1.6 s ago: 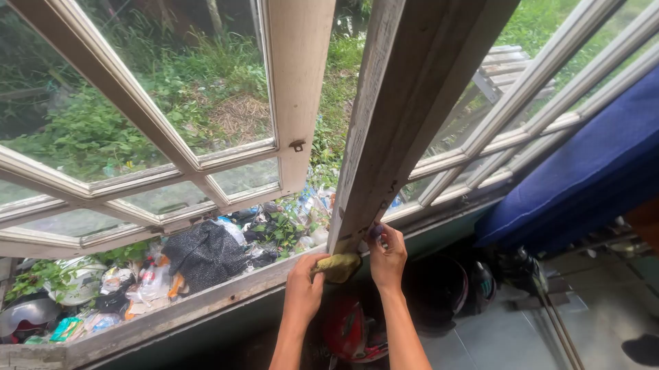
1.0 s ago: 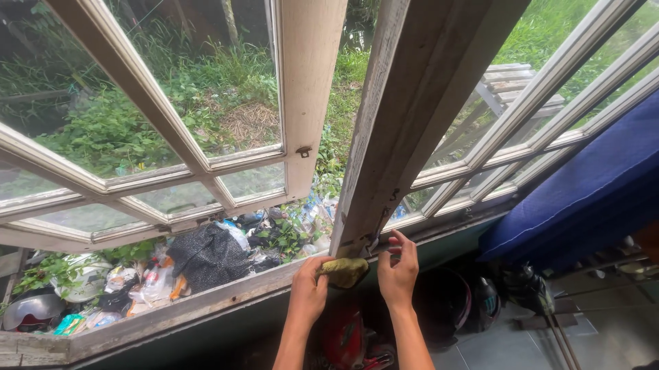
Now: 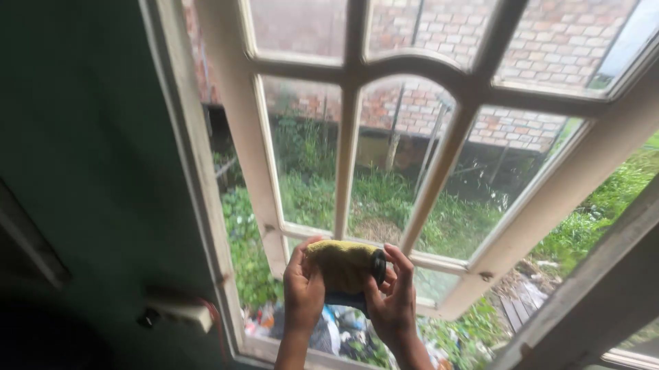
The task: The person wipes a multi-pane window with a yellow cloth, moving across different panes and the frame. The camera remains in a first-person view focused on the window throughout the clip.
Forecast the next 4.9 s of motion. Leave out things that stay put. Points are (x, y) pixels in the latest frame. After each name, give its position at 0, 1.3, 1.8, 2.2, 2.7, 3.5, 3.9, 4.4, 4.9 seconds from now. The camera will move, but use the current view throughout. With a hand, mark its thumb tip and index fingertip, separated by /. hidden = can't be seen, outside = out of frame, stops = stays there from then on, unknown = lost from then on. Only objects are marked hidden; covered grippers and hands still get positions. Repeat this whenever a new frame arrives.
yellow cloth with dark trim: (345, 269) outside (256, 64) (239, 36) (264, 28) (269, 96) (262, 1) (247, 89) (260, 104)
left hand: (323, 264)/(323, 236) outside (251, 75)/(236, 57) (250, 77)/(233, 40) (240, 29)/outside (250, 98)/(253, 73) (244, 20)/outside (231, 94)/(238, 80) (184, 57)/(174, 54)
right hand: (362, 280)/(387, 248) (252, 4)/outside (268, 62)/(236, 43) (262, 51)/(220, 17) (302, 43)/(274, 4) (288, 103)/(270, 77) outside (259, 98)/(237, 70) (273, 97)/(279, 104)

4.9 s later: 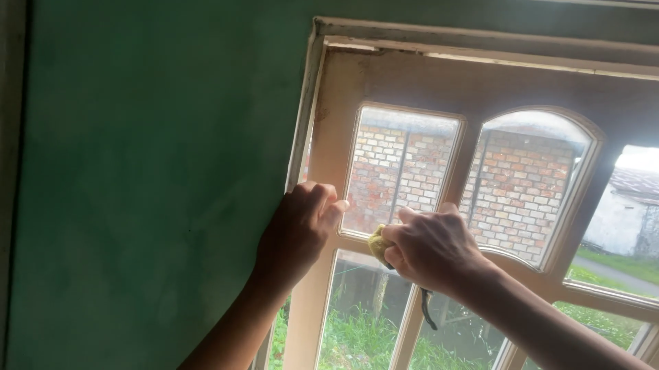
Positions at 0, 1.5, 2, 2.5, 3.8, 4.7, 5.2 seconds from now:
yellow cloth with dark trim: (384, 247) (366, 149) (367, 174) (371, 142) (393, 220) (408, 162) (437, 209)
left hand: (339, 205)/(330, 203) (324, 192)/(338, 173) (328, 186)/(341, 165) (324, 185)/(343, 161) (381, 238)/(374, 214) (427, 180)/(397, 143) (441, 229)/(469, 205)
right hand: (402, 242)/(404, 248) (369, 161)/(363, 142) (385, 163)/(380, 184) (379, 140)/(376, 141) (396, 267)/(403, 227) (454, 255)/(461, 220) (496, 241)/(506, 216)

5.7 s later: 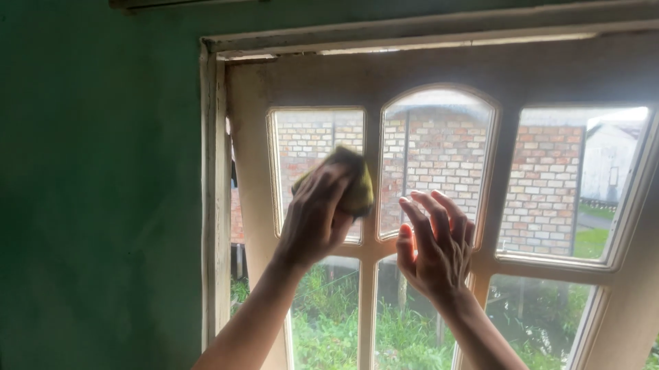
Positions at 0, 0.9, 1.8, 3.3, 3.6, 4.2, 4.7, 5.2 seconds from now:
yellow cloth with dark trim: (340, 183) (347, 241) (354, 173) (303, 226) (283, 227) (275, 169) (278, 150) (339, 182)
left hand: (343, 205)/(358, 174) (349, 260)/(340, 230) (371, 184)/(373, 156) (296, 228)/(291, 216) (241, 198)/(241, 182) (232, 170)/(235, 155) (238, 177)/(243, 156) (234, 179)/(241, 160)
right hand: (406, 224)/(400, 198) (416, 223)/(409, 202) (410, 239)/(407, 212) (292, 248)/(289, 218) (267, 242)/(254, 226) (266, 167)/(257, 151) (264, 141)/(256, 136) (339, 164)/(347, 159)

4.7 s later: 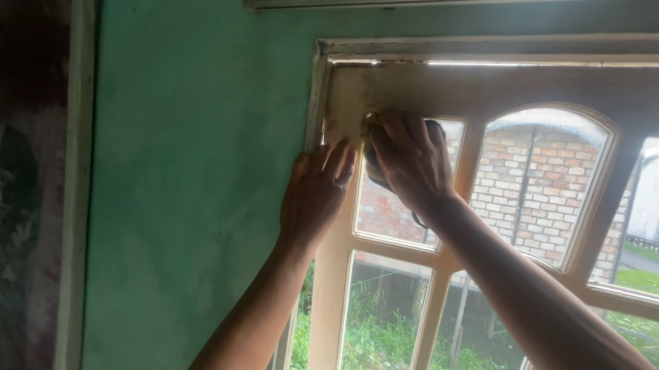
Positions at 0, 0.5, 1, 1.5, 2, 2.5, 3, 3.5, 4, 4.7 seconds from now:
yellow cloth with dark trim: (393, 149) (443, 189) (411, 158) (387, 206) (391, 232) (426, 241) (456, 159) (464, 156) (453, 159) (378, 246)
left hand: (343, 172)/(353, 151) (341, 173)/(351, 155) (337, 173)/(349, 154) (348, 168)/(354, 151) (354, 199)/(367, 170) (440, 268)/(444, 243) (473, 181)/(471, 153) (466, 172)/(476, 142) (452, 175)/(460, 159) (377, 250)/(389, 238)
right hand: (380, 138)/(374, 133) (448, 170)/(456, 167) (401, 141)/(405, 128) (386, 207)/(373, 181) (388, 247)/(379, 217) (523, 272)/(523, 243) (538, 272)/(547, 247) (537, 272)/(546, 250) (543, 276)/(540, 251) (502, 270)/(498, 244)

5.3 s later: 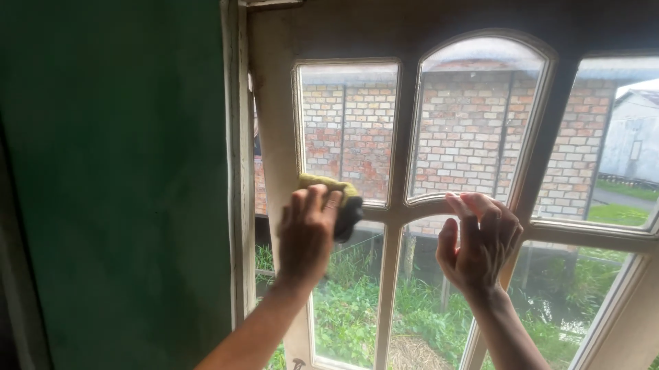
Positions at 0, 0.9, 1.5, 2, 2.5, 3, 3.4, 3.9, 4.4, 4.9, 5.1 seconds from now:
yellow cloth with dark trim: (329, 203) (350, 176) (333, 113) (323, 192) (332, 116) (340, 197) (313, 192) (303, 202) (300, 93) (362, 173) (361, 198)
left hand: (333, 206)/(335, 194) (375, 201)/(383, 168) (312, 117)/(315, 104) (306, 201)/(316, 176) (334, 99)/(341, 92) (325, 189)/(336, 172) (312, 210)/(314, 184) (265, 171)/(269, 159) (273, 156)/(274, 129) (274, 164)/(281, 146) (277, 178)/(284, 160)
right hand: (450, 219)/(446, 194) (436, 213)/(435, 189) (347, 119)/(354, 89) (342, 192)/(345, 182) (347, 99)/(356, 103) (362, 192)/(360, 174) (314, 214)/(304, 178) (313, 213)/(309, 192) (307, 90)/(299, 90) (373, 174)/(380, 169) (375, 203)/(375, 190)

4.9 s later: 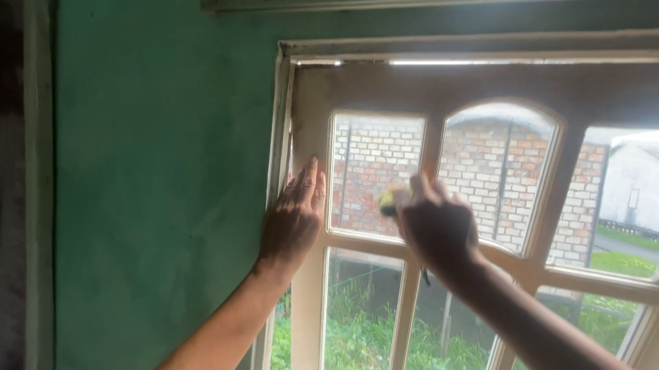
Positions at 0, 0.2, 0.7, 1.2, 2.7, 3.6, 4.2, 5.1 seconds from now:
yellow cloth with dark trim: (394, 203) (391, 227) (340, 218) (350, 136) outside outside outside outside
left hand: (311, 190)/(319, 173) (312, 203)/(320, 187) (311, 198)/(316, 176) (309, 206)/(317, 184) outside outside outside outside
right hand: (405, 205)/(413, 200) (404, 232)/(406, 220) (352, 221)/(346, 211) (349, 137)/(354, 138) outside outside outside outside

